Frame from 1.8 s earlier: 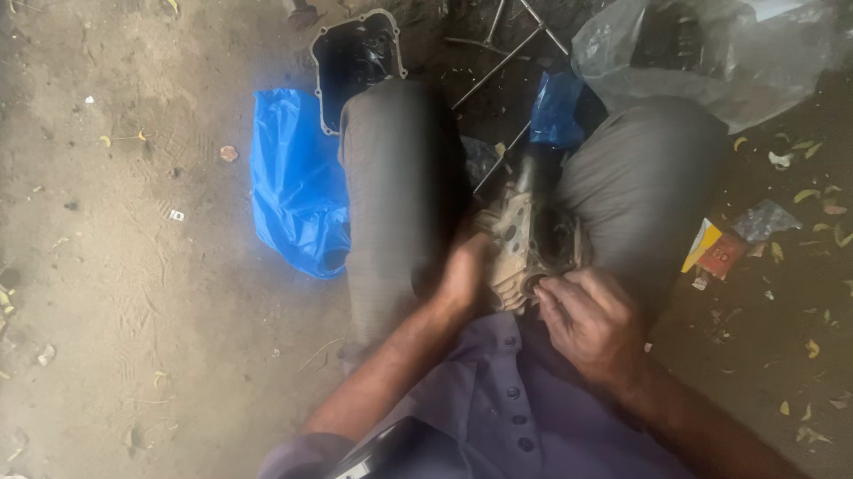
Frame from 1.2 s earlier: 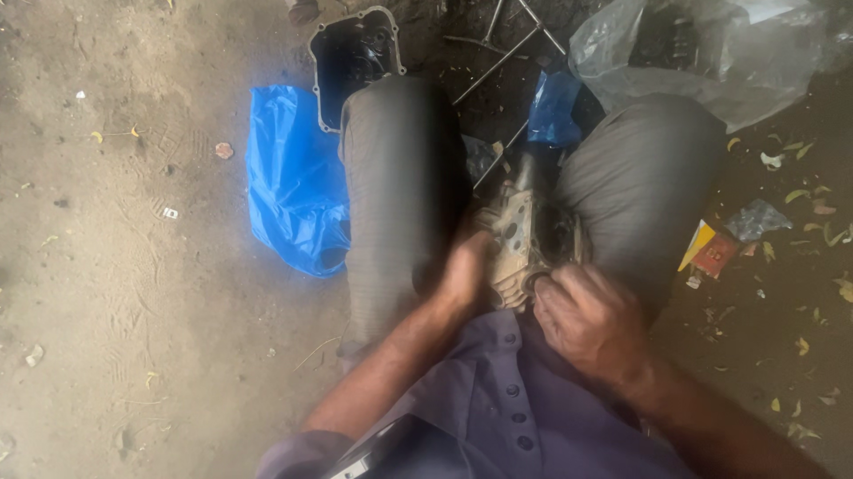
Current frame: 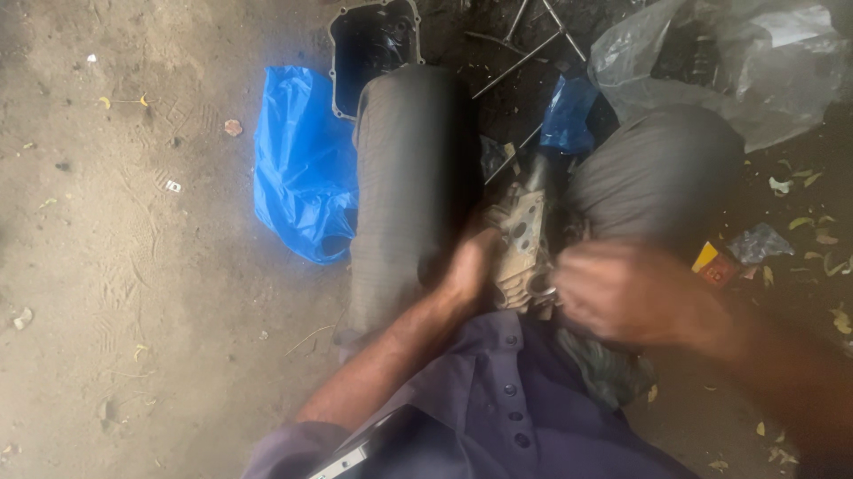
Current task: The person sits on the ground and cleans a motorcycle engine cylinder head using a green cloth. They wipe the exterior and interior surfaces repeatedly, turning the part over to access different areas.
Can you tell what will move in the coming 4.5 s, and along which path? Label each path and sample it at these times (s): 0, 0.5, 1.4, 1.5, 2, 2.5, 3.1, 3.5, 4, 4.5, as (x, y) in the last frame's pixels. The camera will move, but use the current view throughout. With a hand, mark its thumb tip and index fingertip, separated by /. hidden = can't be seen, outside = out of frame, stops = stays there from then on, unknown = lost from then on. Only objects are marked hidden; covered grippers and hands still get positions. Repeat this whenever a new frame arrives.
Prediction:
motorcycle cylinder head: (537, 246) (533, 245) (533, 245) (530, 245) (527, 246) (537, 245) (534, 238) (569, 225) (583, 202) (566, 197)
left hand: (500, 235)/(514, 214) (495, 237)/(509, 221) (498, 238)/(512, 231) (497, 237)/(509, 231) (495, 234)/(511, 227) (499, 229)/(515, 229) (492, 234)/(507, 217) (517, 238)/(506, 168) (535, 219)/(512, 140) (519, 232)/(482, 163)
right hand: (563, 297)/(561, 288) (559, 297)/(552, 275) (556, 296)/(544, 285) (557, 294)/(548, 288) (555, 292)/(543, 287) (559, 296)/(555, 275) (544, 291)/(566, 277) (577, 289)/(611, 267) (599, 288)/(611, 225) (642, 276)/(628, 251)

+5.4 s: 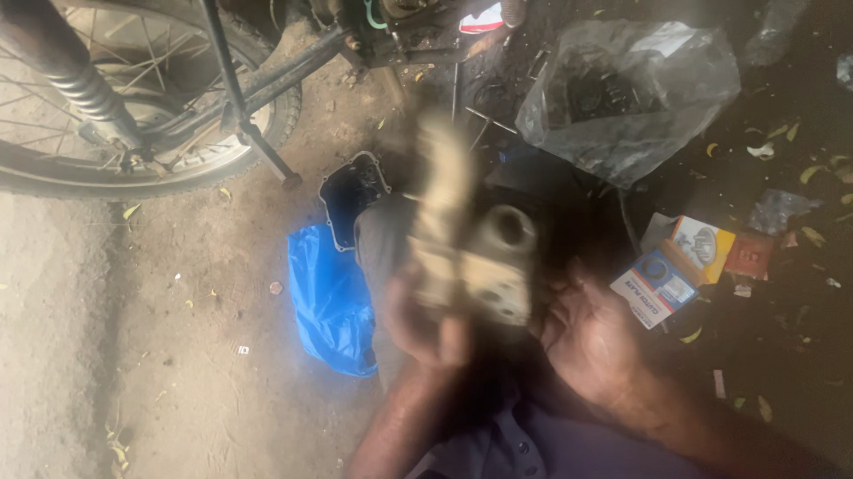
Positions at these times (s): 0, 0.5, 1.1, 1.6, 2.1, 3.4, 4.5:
motorcycle cylinder head: (473, 263) (461, 247) (449, 257) (440, 258) (423, 249) stops
small dark metal ring: hidden hidden (559, 281) (542, 290) hidden (565, 318) (579, 326)
left hand: (454, 298)/(429, 289) (420, 279)/(387, 236) (407, 272)/(396, 229) (392, 264)/(376, 231) (540, 323)/(536, 290) (552, 321)/(570, 310) (561, 322)/(575, 315)
right hand: (579, 269)/(554, 275) (552, 319)/(530, 288) (574, 294)/(555, 266) (559, 296)/(541, 279) (566, 299)/(549, 294) (589, 323)/(579, 314) (600, 317)/(588, 307)

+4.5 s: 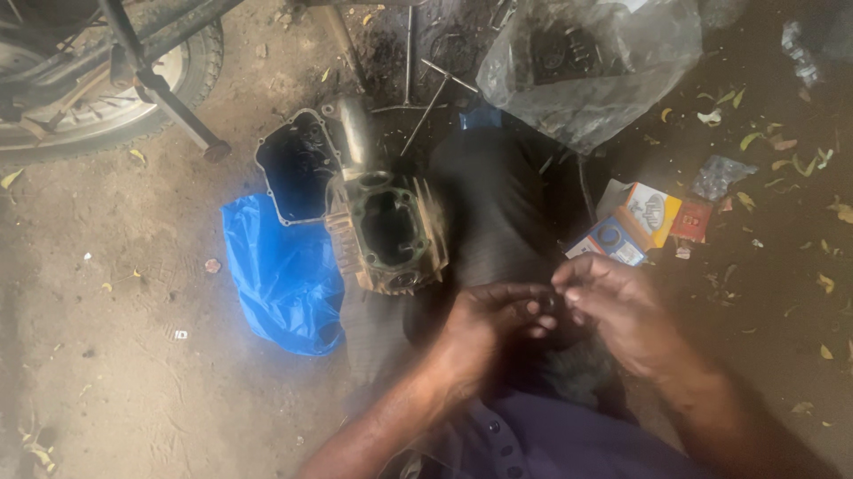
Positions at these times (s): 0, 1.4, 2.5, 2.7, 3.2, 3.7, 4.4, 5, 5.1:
left hand: (533, 302)/(546, 293) (521, 300)/(538, 291) (524, 297)/(536, 286) (528, 290)/(542, 281) (497, 300)/(511, 285) (412, 341)/(408, 328) (372, 333)/(370, 328) (426, 351)/(425, 329) (462, 360)/(466, 340)
right hand: (569, 292)/(557, 282) (591, 305)/(578, 295) (553, 295)/(545, 285) (550, 292)/(544, 279) (532, 294)/(524, 271) (443, 295)/(436, 285) (398, 292)/(403, 279) (546, 318)/(542, 291) (563, 368)/(557, 329)

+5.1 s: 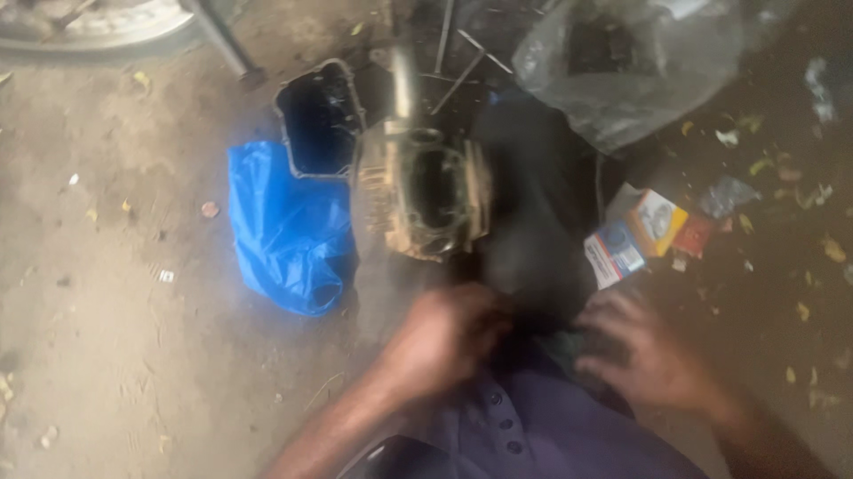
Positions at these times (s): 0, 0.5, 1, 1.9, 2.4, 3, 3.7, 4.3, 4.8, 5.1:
green cloth: (566, 353) (583, 373) (612, 349) (599, 276) (625, 266) (631, 261) (614, 257) (596, 273) (587, 294) (602, 289)
silver tubular socket spanner: hidden hidden hidden (652, 303) (642, 284) (629, 261) (616, 237) (589, 256) (621, 282) (603, 269)
left hand: (493, 332)/(498, 313) (550, 381)/(535, 366) (586, 357)/(568, 329) (611, 223)/(588, 242) (590, 215)/(575, 229) (641, 213)/(594, 198) (576, 176)/(594, 191) (579, 236)/(588, 199) (599, 233)/(577, 222) (581, 222)/(566, 214)
right hand: (579, 355)/(578, 317) (602, 385)/(603, 350) (637, 329)/(621, 320) (625, 263)/(606, 225) (723, 234)/(687, 232) (663, 266)/(649, 218) (684, 240)/(640, 216) (647, 273)/(603, 233) (635, 256)/(597, 238) (662, 248)/(629, 230)

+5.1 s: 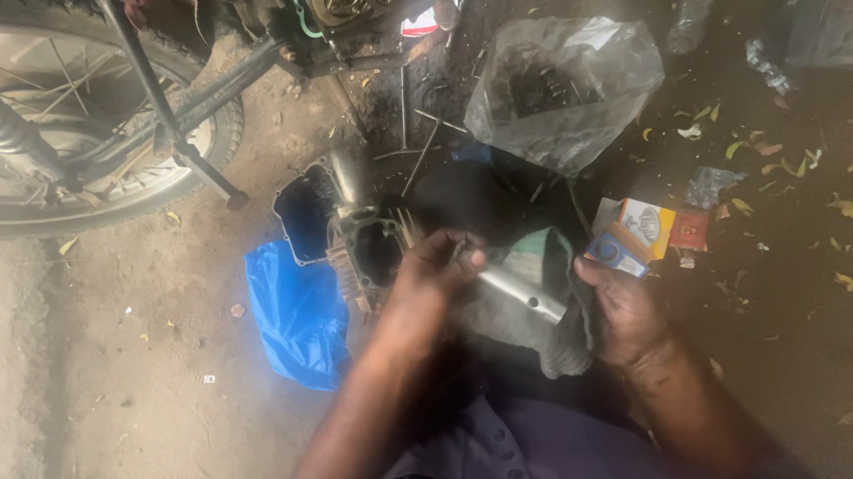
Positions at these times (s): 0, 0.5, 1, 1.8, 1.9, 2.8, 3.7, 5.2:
motorcycle cylinder head: (371, 253) (371, 253) (371, 253) (371, 253) (371, 253) (371, 253) (371, 253) (429, 250)
green cloth: (536, 309) (547, 273) (558, 258) (560, 193) (592, 223) (558, 297) (495, 195) hidden
silver tubular socket spanner: (520, 290) (602, 262) (615, 270) hidden hidden hidden hidden hidden
left hand: (484, 253)/(482, 247) (528, 267)/(500, 183) (525, 253)/(520, 242) (556, 264)/(577, 229) (580, 320)/(606, 270) (566, 319)/(555, 268) (502, 298)/(500, 258) (350, 264)/(360, 249)
right hand: (586, 260)/(556, 249) (602, 288)/(576, 236) (606, 265)/(603, 240) (587, 301)/(564, 280) (595, 283)/(568, 286) (617, 246)/(587, 228) (522, 188)/(507, 160) (455, 126)/(460, 142)

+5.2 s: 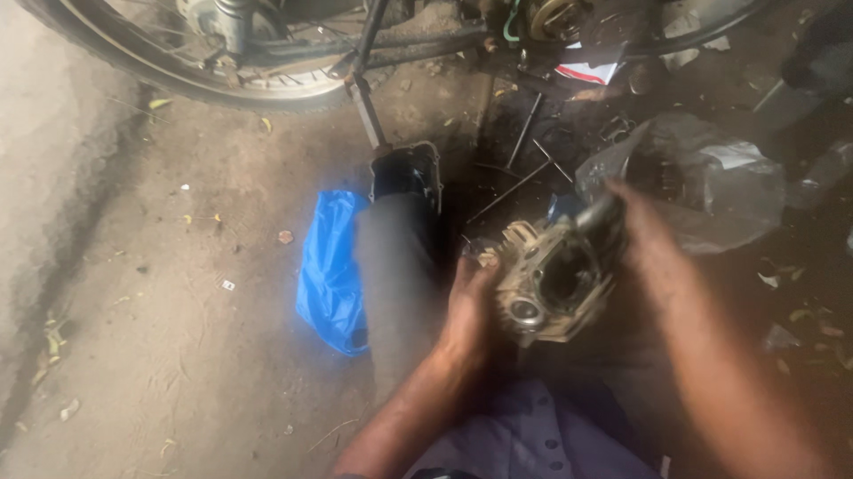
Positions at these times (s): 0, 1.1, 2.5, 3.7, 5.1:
motorcycle cylinder head: (553, 279) (528, 323) (519, 337) (519, 338) (518, 323)
green cloth: hidden (620, 437) (556, 373) (531, 361) (553, 384)
left hand: (503, 261)/(498, 248) (503, 292)/(503, 281) (509, 305)/(505, 281) (507, 305)/(511, 288) (505, 316)/(488, 289)
right hand: (610, 179)/(598, 195) (624, 425)/(595, 392) (567, 400)/(569, 373) (532, 397)/(536, 355) (547, 425)/(542, 392)

